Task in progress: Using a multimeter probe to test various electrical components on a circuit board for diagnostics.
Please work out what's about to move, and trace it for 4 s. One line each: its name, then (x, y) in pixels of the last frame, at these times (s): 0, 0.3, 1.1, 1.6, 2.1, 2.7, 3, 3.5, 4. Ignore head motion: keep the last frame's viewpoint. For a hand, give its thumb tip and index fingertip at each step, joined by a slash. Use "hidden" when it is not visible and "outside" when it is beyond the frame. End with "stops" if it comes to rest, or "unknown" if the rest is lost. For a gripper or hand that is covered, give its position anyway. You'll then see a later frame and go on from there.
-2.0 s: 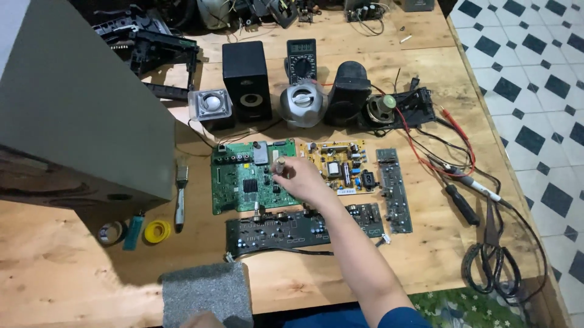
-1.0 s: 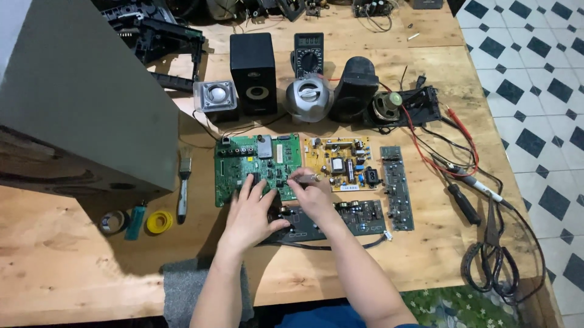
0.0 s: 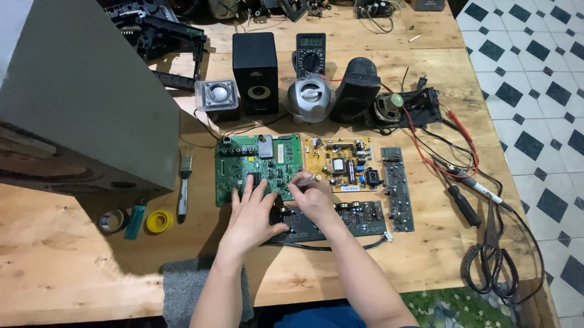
clear-handled tester screwdriver with brass cap: (307, 181) (305, 184) (304, 186) (308, 181) (314, 180) (312, 173) (312, 173) (312, 166) (278, 163)
left hand: (288, 230)/(275, 196) (286, 231)/(274, 204) (287, 234)/(273, 207) (286, 233)/(273, 208) (287, 232)/(274, 203) (288, 234)/(277, 196) (287, 237)/(277, 197) (287, 242)/(277, 196) (286, 242)/(275, 196)
right hand: (290, 186)/(290, 185) (287, 186)/(287, 184) (287, 189)/(288, 188) (295, 185)/(296, 184) (295, 180)/(295, 180) (296, 176)/(298, 177) (299, 174)/(300, 174) (298, 163)/(298, 164) (270, 166)/(279, 170)

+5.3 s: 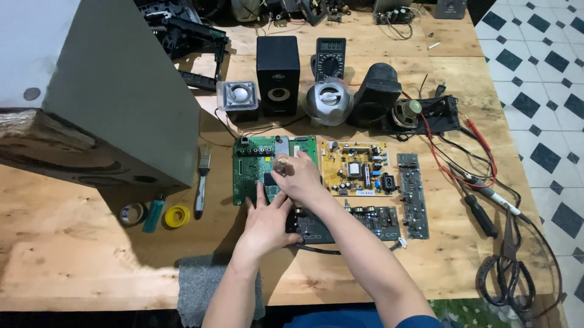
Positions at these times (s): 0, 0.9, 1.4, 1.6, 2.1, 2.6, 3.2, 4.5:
clear-handled tester screwdriver with brass cap: (280, 167) (277, 166) (272, 169) (277, 162) (263, 157) (255, 158) (262, 159) (260, 164)
left hand: (300, 242)/(293, 199) (300, 243)/(293, 203) (298, 243)/(292, 203) (298, 243)/(292, 201) (296, 242)/(291, 201) (298, 241)/(288, 208) (297, 242)/(285, 211) (295, 242)/(284, 213)
right hand: (273, 170)/(278, 171) (269, 165)/(279, 173) (262, 173)/(268, 174) (262, 167)/(268, 169) (256, 160)/(258, 160) (244, 162)/(245, 159) (245, 165)/(248, 164) (244, 171)/(248, 170)

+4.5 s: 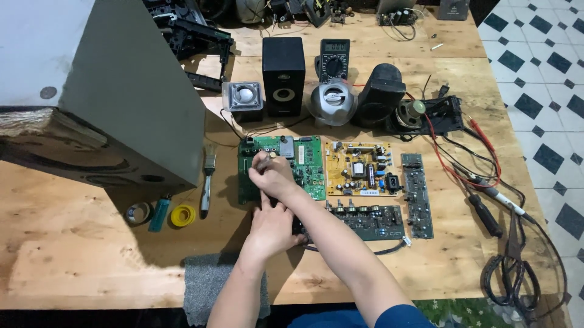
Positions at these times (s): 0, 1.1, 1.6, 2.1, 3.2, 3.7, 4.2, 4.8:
clear-handled tester screwdriver with brass cap: (266, 162) (265, 166) (267, 166) (265, 166) (268, 165) (266, 165) (261, 170) (238, 166)
right hand: (250, 169)/(254, 168) (249, 173)/(251, 172) (249, 172)/(252, 172) (248, 175)/(251, 175) (254, 171)/(256, 172) (252, 176)/(255, 177) (248, 176)/(252, 176) (250, 177)/(243, 175)

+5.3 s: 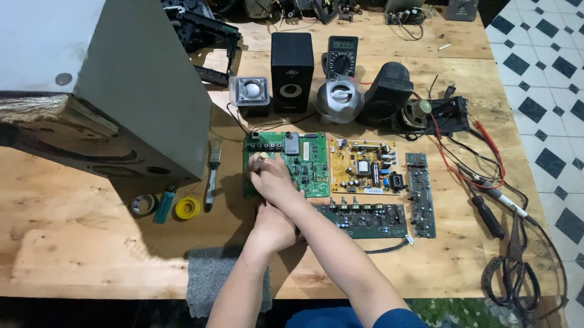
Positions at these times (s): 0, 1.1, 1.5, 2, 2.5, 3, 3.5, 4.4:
clear-handled tester screwdriver with brass cap: (258, 162) (258, 167) (260, 171) (263, 172) (263, 172) (265, 167) (262, 164) (270, 164)
left hand: (293, 209)/(283, 204) (291, 225)/(289, 227) (292, 226)/(286, 229) (296, 227)/(289, 227) (295, 229)/(286, 227) (297, 226)/(288, 227) (294, 224)/(288, 227) (304, 232)/(289, 220)

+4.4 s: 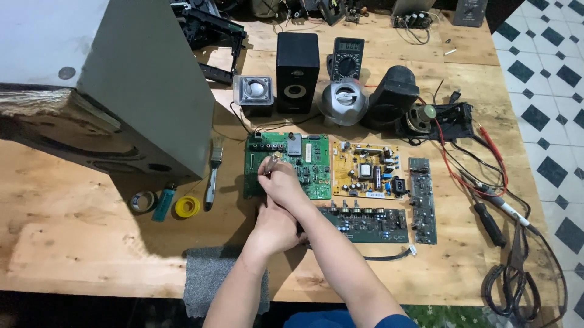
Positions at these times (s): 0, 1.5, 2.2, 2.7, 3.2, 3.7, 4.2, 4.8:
clear-handled tester screwdriver with brass cap: (272, 163) (266, 173) (281, 165) stops
left hand: (305, 233)/(289, 220) (306, 235)/(295, 213) (310, 237)/(299, 208) stops
right hand: (259, 176)/(258, 175) (260, 186)/(260, 185) (267, 178)/(265, 175) (269, 179)/(267, 178) (270, 174)/(270, 173) stops

